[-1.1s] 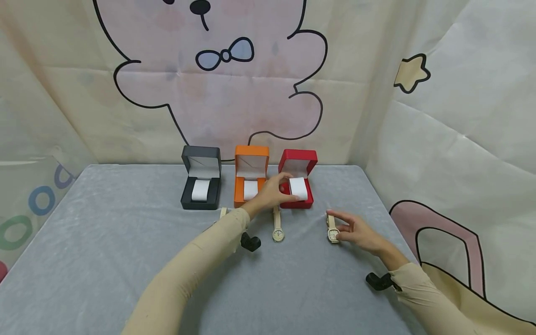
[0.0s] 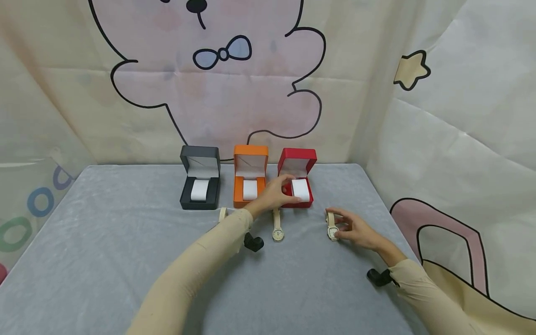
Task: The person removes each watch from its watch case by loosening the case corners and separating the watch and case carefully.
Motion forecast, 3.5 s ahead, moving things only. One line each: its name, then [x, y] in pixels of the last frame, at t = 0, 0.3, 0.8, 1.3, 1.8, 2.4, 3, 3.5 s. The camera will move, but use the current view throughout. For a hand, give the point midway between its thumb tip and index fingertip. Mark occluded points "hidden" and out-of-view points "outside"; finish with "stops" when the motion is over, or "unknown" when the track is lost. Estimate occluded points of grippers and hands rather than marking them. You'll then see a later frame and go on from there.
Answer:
right hand: [333, 223] [334, 221] [336, 216] [337, 211] [337, 208] [336, 203] stops

